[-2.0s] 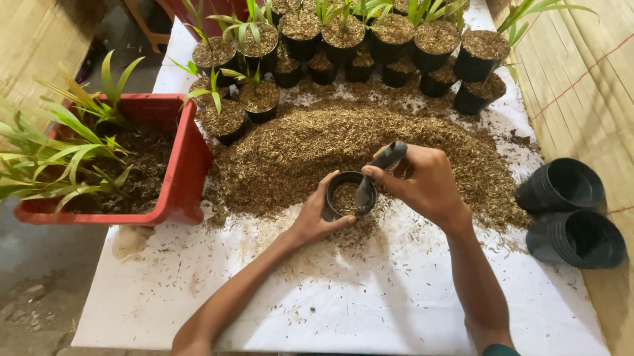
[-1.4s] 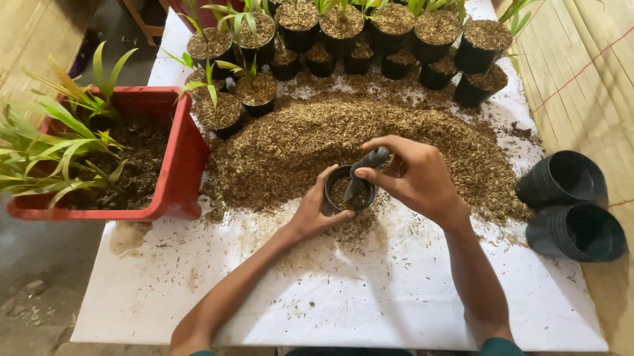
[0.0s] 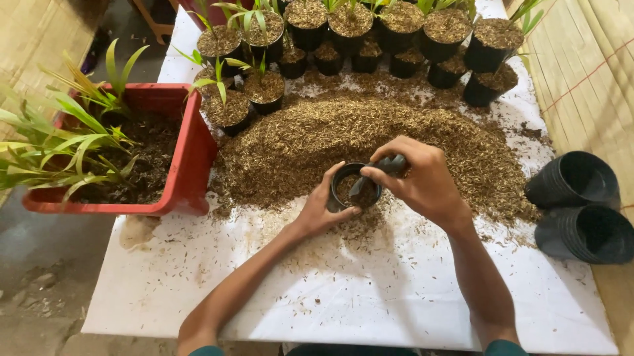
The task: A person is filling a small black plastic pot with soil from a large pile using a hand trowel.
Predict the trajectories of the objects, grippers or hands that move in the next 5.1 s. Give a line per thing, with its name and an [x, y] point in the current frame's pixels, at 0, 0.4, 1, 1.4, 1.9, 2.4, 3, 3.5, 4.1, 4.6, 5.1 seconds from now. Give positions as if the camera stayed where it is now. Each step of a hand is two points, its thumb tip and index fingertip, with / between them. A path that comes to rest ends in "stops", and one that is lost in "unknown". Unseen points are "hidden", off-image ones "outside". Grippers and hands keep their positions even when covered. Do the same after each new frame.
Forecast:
dark hand trowel: [371, 175] [371, 171] [378, 169] [374, 172] [384, 170] [379, 175] [376, 178] [377, 182] [371, 180] [371, 173] [368, 174]
small black plastic pot: [355, 189] [355, 189] [357, 189] [356, 191] [359, 198] [359, 201] [358, 199] [360, 198] [358, 198] [358, 197] [356, 192]
left hand: [363, 213]/[347, 163] [363, 215]/[347, 164] [362, 213]/[347, 163] [364, 220]/[348, 166] [361, 230]/[354, 173] [363, 231]/[355, 174] [361, 231]/[352, 173] [362, 229]/[354, 172] [362, 230]/[352, 174] [364, 230]/[353, 172] [363, 222]/[345, 168]
right hand: [365, 172]/[373, 164] [365, 187]/[370, 175] [381, 158]/[388, 139] [363, 175]/[367, 162] [369, 164]/[379, 154] [369, 173]/[375, 166] [365, 177]/[369, 168] [367, 189]/[370, 179] [357, 181]/[364, 175] [357, 174]/[364, 168] [356, 174]/[363, 172]

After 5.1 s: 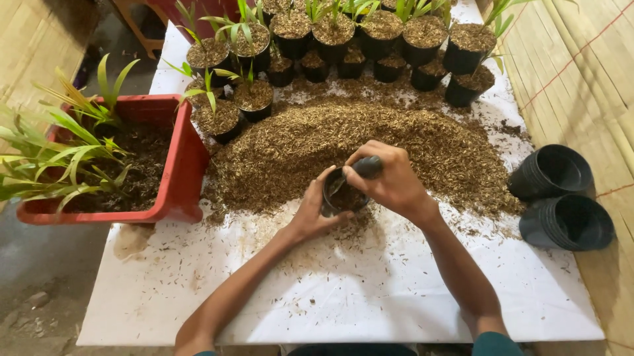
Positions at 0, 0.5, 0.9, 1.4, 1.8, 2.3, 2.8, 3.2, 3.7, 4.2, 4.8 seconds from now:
left hand: [353, 220]/[333, 169] [355, 215]/[335, 164] [352, 211]/[332, 164] [334, 208]/[327, 169] [329, 203]/[334, 175] stops
right hand: [343, 173]/[350, 171] [350, 169]/[354, 166] [350, 170]/[354, 170] [349, 173]/[349, 170] [353, 172]/[354, 168] [351, 172]/[354, 169] [353, 163]/[360, 163] [351, 179]/[352, 171] [350, 174]/[351, 168] [350, 177]/[350, 169] [353, 171]/[355, 165]

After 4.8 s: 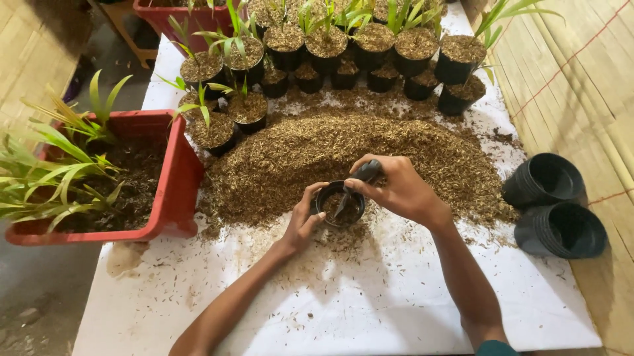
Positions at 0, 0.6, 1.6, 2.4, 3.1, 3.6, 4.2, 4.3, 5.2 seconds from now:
dark hand trowel: [356, 184] [353, 186] [354, 188] [356, 183] [354, 182] [352, 195] [351, 198] [353, 190] [347, 197]
left hand: [325, 216]/[330, 184] [326, 215]/[330, 184] [327, 216]/[331, 184] [328, 215]/[331, 184] [349, 230]/[332, 182] stops
right hand: [348, 184]/[350, 178] [347, 187]/[348, 179] [348, 189]/[349, 179] [349, 183]/[352, 170] [346, 181]/[352, 172] [346, 200]/[348, 189] [345, 204]/[345, 191] [345, 188]/[350, 181] [337, 201]/[341, 187]

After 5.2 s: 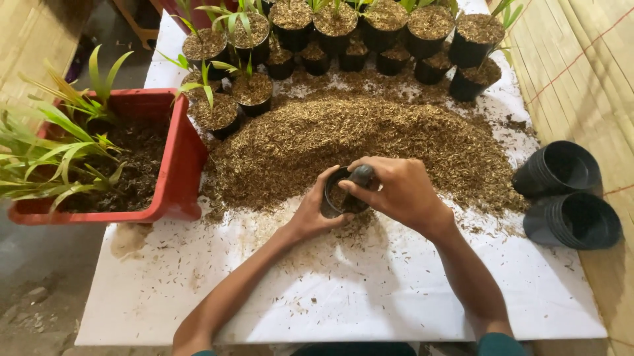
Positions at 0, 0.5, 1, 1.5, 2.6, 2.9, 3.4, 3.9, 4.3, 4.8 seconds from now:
dark hand trowel: [356, 183] [354, 182] [348, 180] [398, 142] [429, 146] [432, 146] [444, 140] [415, 156] [409, 159] [446, 146]
left hand: [357, 221]/[342, 168] [357, 222]/[342, 168] [353, 219]/[340, 169] [351, 215]/[339, 165] [349, 212]/[339, 166] [350, 214]/[340, 167] [346, 213]/[341, 168] [353, 216]/[342, 168] stops
right hand: [345, 187]/[349, 173] [344, 183]/[349, 174] [343, 180]/[347, 167] [407, 136]/[412, 111] [481, 116]/[475, 129] [488, 123]/[479, 133] [506, 115]/[500, 129] [479, 123]/[473, 134] [475, 129]/[469, 139] [506, 112]/[500, 128]

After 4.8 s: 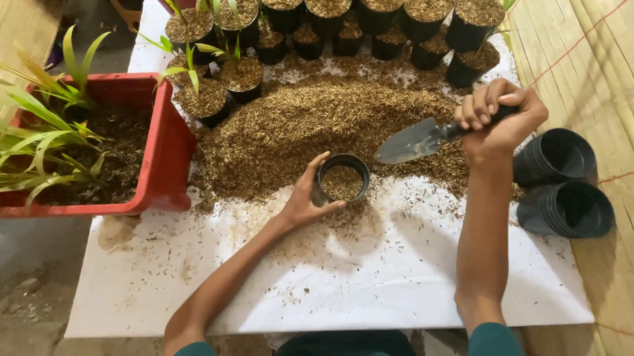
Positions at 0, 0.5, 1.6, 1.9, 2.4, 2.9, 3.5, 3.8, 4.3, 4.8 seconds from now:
dark hand trowel: [441, 133] [469, 134] [458, 153] [452, 150] [448, 147] [451, 141] [453, 137] [454, 135] [447, 132] [397, 148]
right hand: [504, 97]/[497, 114] [525, 93]/[521, 107] [488, 103]/[491, 115] [487, 102]/[490, 114] [489, 99]/[484, 114] [502, 103]/[494, 117] [513, 105]/[506, 120] [516, 105]/[509, 119] [510, 97]/[505, 115] [457, 111]/[449, 122]

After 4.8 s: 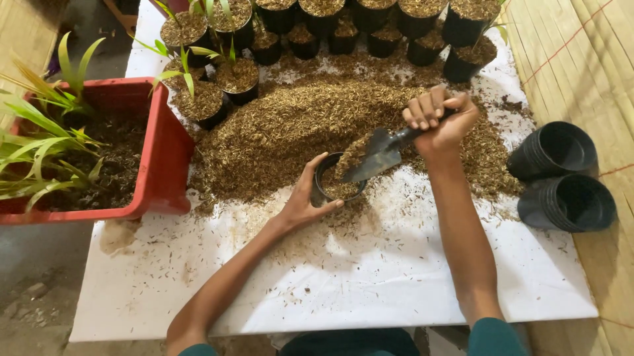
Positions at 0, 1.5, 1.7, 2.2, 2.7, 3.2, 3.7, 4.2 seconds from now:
dark hand trowel: [394, 144] [386, 152] [409, 143] [479, 141] [473, 136] [457, 153] [449, 190] [438, 187]
right hand: [454, 106]/[447, 117] [440, 122]/[437, 135] [471, 110]/[467, 127] [513, 81]/[504, 95] [512, 78]/[501, 93] [487, 128]/[480, 134] [467, 201]/[459, 194] [451, 202]/[448, 191]

